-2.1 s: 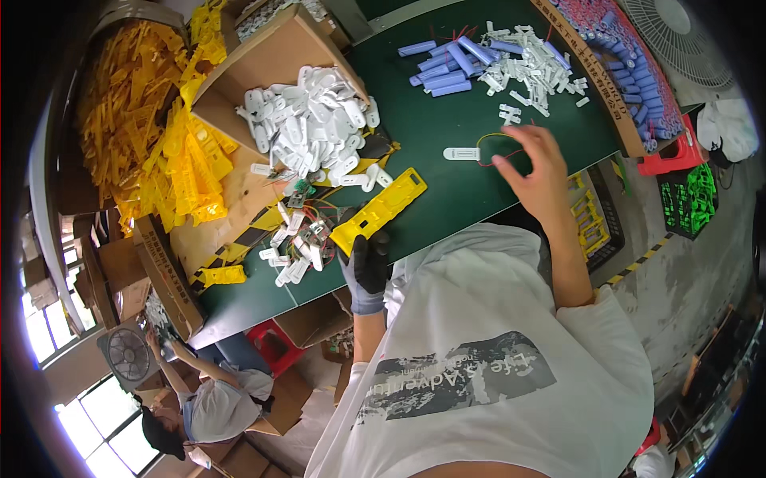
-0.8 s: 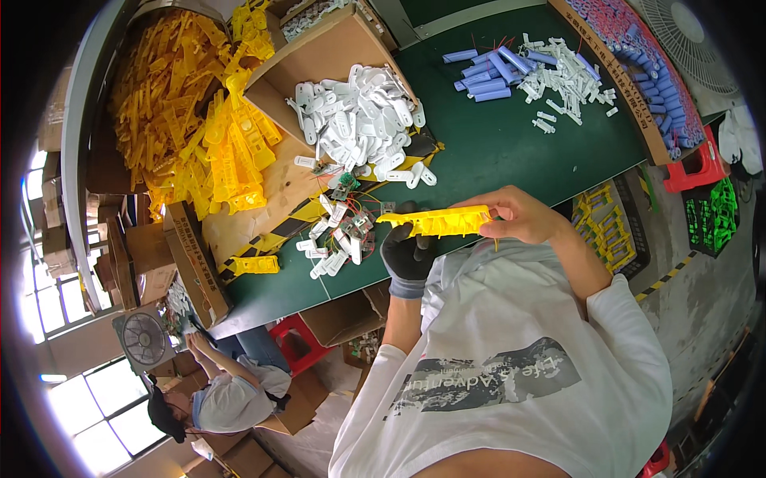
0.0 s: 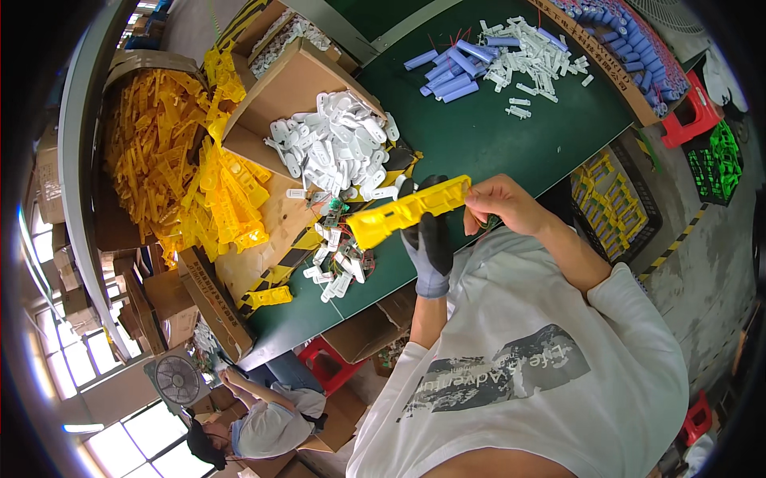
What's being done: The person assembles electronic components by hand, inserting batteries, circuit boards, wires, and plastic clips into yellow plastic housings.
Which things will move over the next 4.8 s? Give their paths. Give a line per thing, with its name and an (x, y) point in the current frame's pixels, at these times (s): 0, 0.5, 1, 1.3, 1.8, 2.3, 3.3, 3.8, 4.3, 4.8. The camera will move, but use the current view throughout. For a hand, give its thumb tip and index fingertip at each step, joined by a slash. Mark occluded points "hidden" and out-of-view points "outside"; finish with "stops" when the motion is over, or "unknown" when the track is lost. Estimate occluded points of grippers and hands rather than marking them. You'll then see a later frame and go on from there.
yellow plastic housing: (409, 210) (353, 218) (408, 209) (422, 199) (427, 199) (426, 197) (431, 197) (427, 201) (427, 203) (441, 191)
green circuit board wired to a white piece: hidden (485, 199) (447, 196) (439, 199) (446, 197) (453, 188) (429, 189) (421, 188) (417, 190) (431, 182)
grey and black work glove: (429, 249) (383, 259) (409, 259) (425, 252) (429, 248) (425, 246) (423, 250) (424, 246) (428, 246) (437, 232)
left hand: (423, 217)/(410, 184) (348, 223)/(348, 205) (415, 216)/(406, 199) (434, 211)/(425, 191) (442, 203)/(433, 193) (433, 200)/(426, 183) (406, 198)/(434, 189) (413, 198)/(432, 192) (415, 200)/(428, 195) (435, 183)/(441, 179)
right hand: (467, 202)/(485, 221) (476, 224)/(465, 200) (448, 199)/(451, 207) (440, 190)/(440, 193) (459, 197)/(452, 190) (464, 187)/(456, 179) (442, 184)/(438, 178) (432, 187)/(441, 189) (434, 187)/(441, 189) (448, 177)/(456, 182)

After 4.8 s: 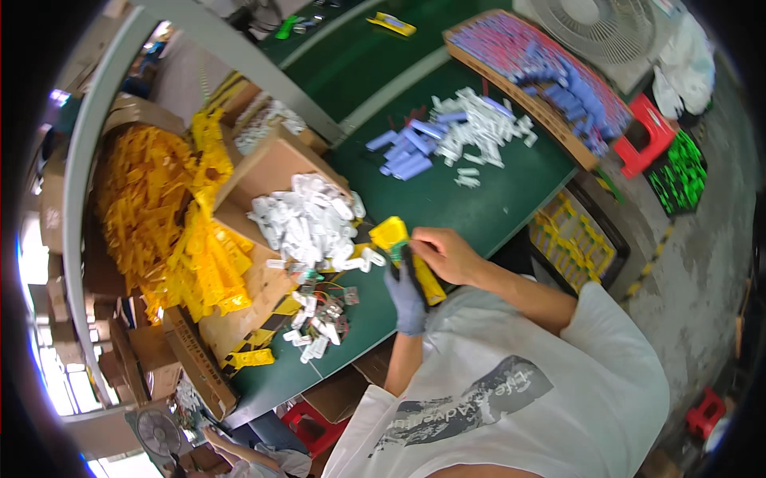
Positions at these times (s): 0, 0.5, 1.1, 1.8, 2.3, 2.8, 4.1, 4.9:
yellow plastic housing: (407, 258) (423, 228) stops
green circuit board wired to a white piece: (397, 251) (414, 214) stops
grey and black work glove: (406, 295) (413, 260) (425, 285) (416, 316) (494, 231) (435, 310) (242, 175) (242, 175)
left hand: (401, 252)/(407, 247) (423, 228)/(391, 212) (439, 265)/(430, 246) (438, 292)/(435, 292) (427, 351)/(435, 321) (427, 311)/(406, 274) (468, 294)/(459, 256) (461, 276)/(477, 292)
right hand: (412, 246)/(419, 249) (429, 210)/(436, 214) (434, 225)/(447, 237) (432, 279)/(438, 275) (511, 169)/(512, 184) (431, 261)/(440, 261) (434, 284)/(441, 303) (453, 308)/(462, 309)

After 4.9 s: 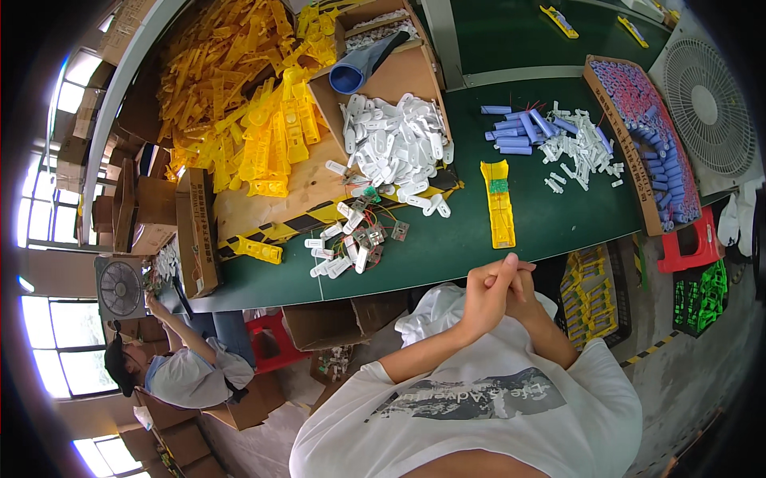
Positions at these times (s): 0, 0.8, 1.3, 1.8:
white plastic clip: hidden hidden (500, 236) (525, 206)
left hand: (518, 262)/(521, 285) (414, 213)/(413, 204) (497, 239)/(502, 239) (495, 193)/(490, 180)
right hand: (490, 290)/(495, 295) (508, 237)/(512, 238) (505, 249)/(499, 228) (520, 205)/(516, 201)

